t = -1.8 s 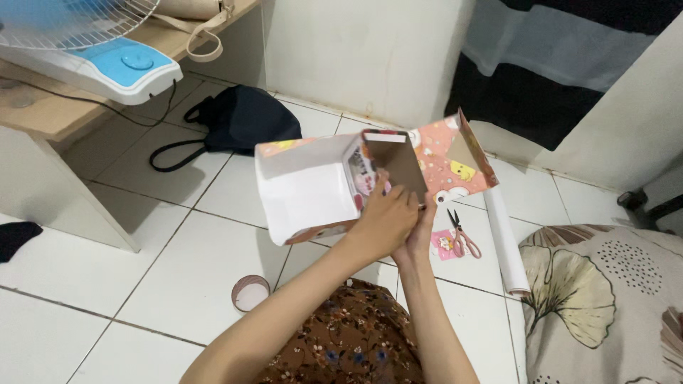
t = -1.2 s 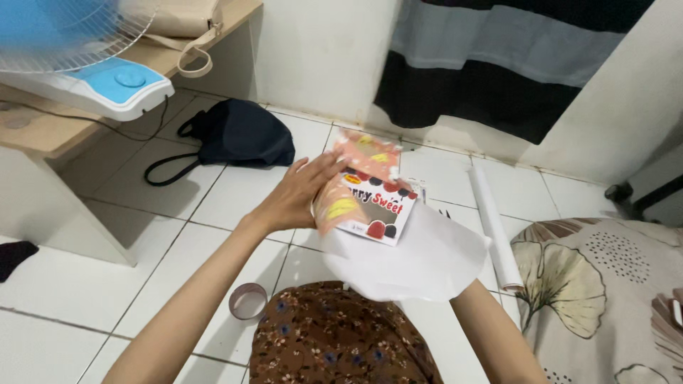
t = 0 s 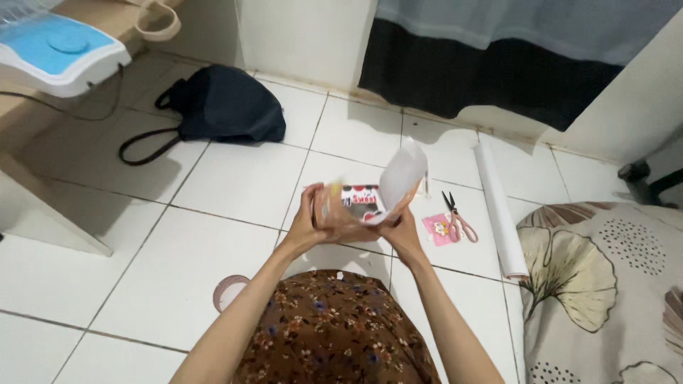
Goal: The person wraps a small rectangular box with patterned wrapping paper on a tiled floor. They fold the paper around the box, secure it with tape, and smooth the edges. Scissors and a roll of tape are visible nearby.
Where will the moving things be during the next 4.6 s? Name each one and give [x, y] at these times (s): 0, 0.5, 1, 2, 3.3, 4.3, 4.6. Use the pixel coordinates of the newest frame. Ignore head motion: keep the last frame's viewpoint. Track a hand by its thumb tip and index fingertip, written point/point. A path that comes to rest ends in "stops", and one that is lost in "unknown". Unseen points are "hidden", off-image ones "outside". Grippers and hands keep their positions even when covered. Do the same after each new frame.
small box with pink patterned wrapping paper: [357, 209] [347, 239] [346, 234] [339, 233] [337, 225] [338, 223] [338, 219]
left hand: [340, 237]/[321, 187] [332, 267]/[316, 225] [326, 247]/[315, 231] [307, 235]/[308, 239] [315, 235]/[306, 232] [335, 237]/[325, 215] [338, 232]/[318, 209]
right hand: [374, 229]/[383, 202] [367, 265]/[365, 253] [377, 235]/[401, 228] [370, 234]/[376, 236] [350, 234]/[365, 233] [355, 235]/[368, 216] [360, 231]/[380, 226]

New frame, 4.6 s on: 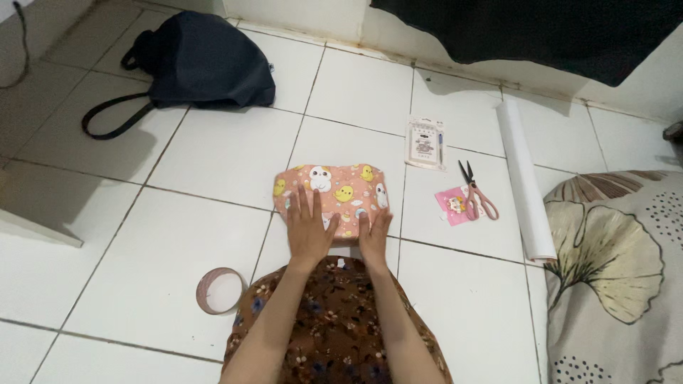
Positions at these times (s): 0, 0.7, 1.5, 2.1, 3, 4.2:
small box with pink patterned wrapping paper: [336, 201] [336, 201] [339, 202] [341, 202] [336, 204] [367, 216]
left hand: [337, 216]/[313, 190] [335, 215]/[308, 190] [335, 216]/[327, 194] [336, 216]/[328, 194] [296, 212]/[302, 214] [282, 231]/[294, 210]
right hand: [362, 214]/[385, 206] [361, 215]/[373, 198] [363, 215]/[385, 203] [370, 213]/[369, 211] [382, 210]/[370, 209] [461, 239]/[433, 211]

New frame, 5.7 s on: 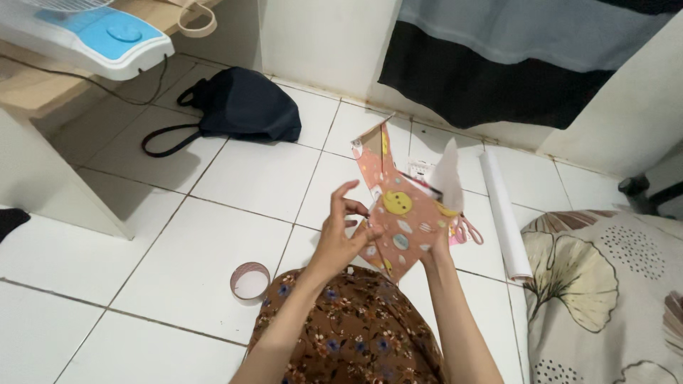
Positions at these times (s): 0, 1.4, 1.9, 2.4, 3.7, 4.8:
small box with pink patterned wrapping paper: [406, 219] [352, 200] [349, 210] [351, 213] [360, 215] [360, 215]
left hand: [386, 232]/[358, 182] [338, 233]/[341, 229] [341, 242]/[341, 239] [346, 239]/[345, 242] [352, 236]/[347, 241] [353, 240]/[354, 241]
right hand: [430, 199]/[411, 192] [366, 233]/[385, 199] [367, 250]/[368, 240] [367, 251]/[360, 232] [372, 235]/[373, 231] [363, 241]/[388, 224]

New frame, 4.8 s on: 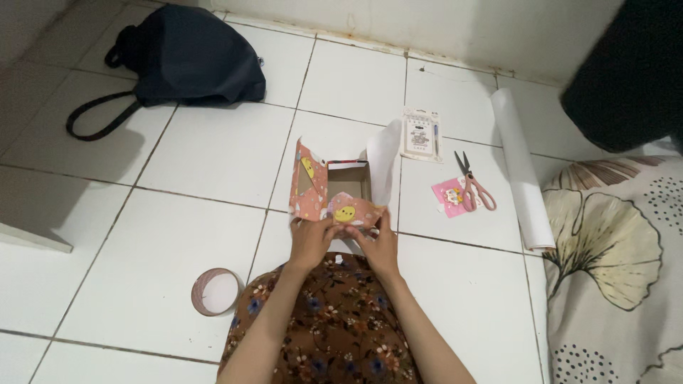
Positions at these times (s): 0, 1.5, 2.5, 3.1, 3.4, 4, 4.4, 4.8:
small box with pink patterned wrapping paper: [346, 195] [334, 207] [338, 220] [349, 232] [345, 237] [350, 237] [346, 240] [342, 242]
left hand: [340, 228]/[341, 226] [285, 192]/[301, 184] [303, 207]/[308, 191] [308, 217]/[311, 209] [308, 238]/[311, 208] [325, 254]/[315, 210] [316, 259]/[324, 211] [317, 279]/[333, 219]
right hand: [352, 228]/[381, 203] [379, 210]/[370, 204] [377, 180]/[366, 170] [376, 224]/[357, 201] [388, 219]/[352, 199] [386, 263]/[357, 214] [362, 263]/[346, 233] [356, 263]/[338, 232]

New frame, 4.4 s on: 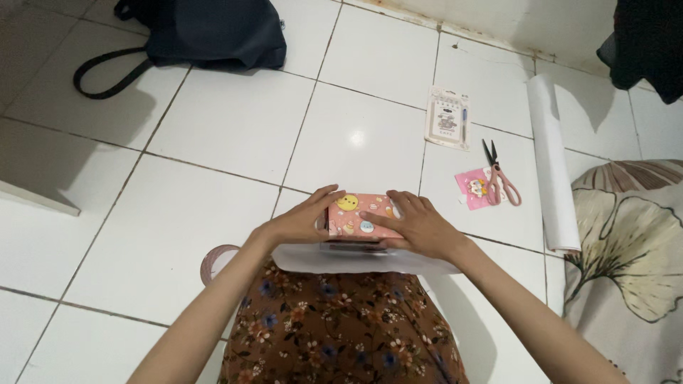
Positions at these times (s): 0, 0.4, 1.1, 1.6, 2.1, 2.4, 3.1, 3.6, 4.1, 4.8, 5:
small box with pink patterned wrapping paper: [363, 223] [359, 224] [360, 225] [361, 224] [361, 225] [364, 226] [364, 216] [364, 214] [361, 210] [354, 212] [354, 211]
left hand: [331, 240]/[342, 191] [330, 260]/[350, 201] [337, 252]/[351, 202] [346, 247]/[351, 201] [345, 248]/[350, 205] [346, 247]/[351, 206] [347, 238]/[349, 194] [351, 242]/[367, 188] [355, 244]/[353, 185] [350, 239]/[350, 187] [349, 240]/[350, 188]
right hand: [378, 248]/[364, 216] [372, 247]/[356, 215] [377, 251]/[360, 212] [383, 251]/[364, 221] [384, 237]/[369, 212] [398, 241]/[394, 210] [408, 228]/[398, 218] [399, 224]/[398, 220] [402, 221]/[400, 219] [392, 228]/[391, 226] [393, 228]/[392, 222]

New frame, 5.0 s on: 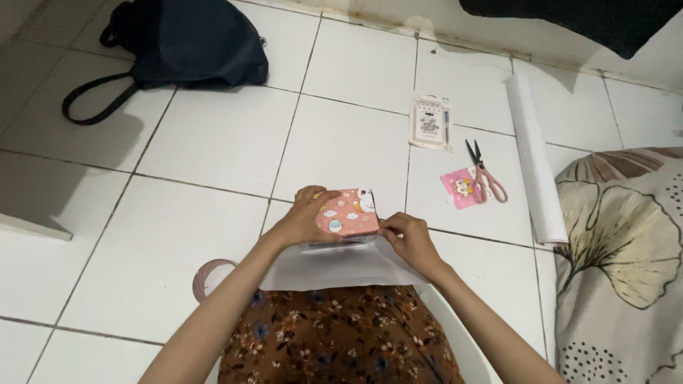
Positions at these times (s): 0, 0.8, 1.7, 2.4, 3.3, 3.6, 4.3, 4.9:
small box with pink patterned wrapping paper: [341, 219] [336, 221] [339, 221] [336, 196] [336, 182] [337, 182] [349, 164] [343, 202]
left hand: [338, 247]/[338, 196] [323, 259]/[333, 206] [279, 256]/[292, 232] [279, 210]/[280, 208] [287, 191]/[288, 187] [288, 189]/[294, 191] [302, 163]/[309, 170] [287, 190]/[279, 157]
right hand: [381, 233]/[380, 227] [363, 248]/[352, 215] [399, 248]/[395, 216] [380, 214]/[379, 211] [390, 182]/[378, 186] [382, 182]/[371, 183] [386, 181]/[374, 178] [404, 207]/[401, 180]

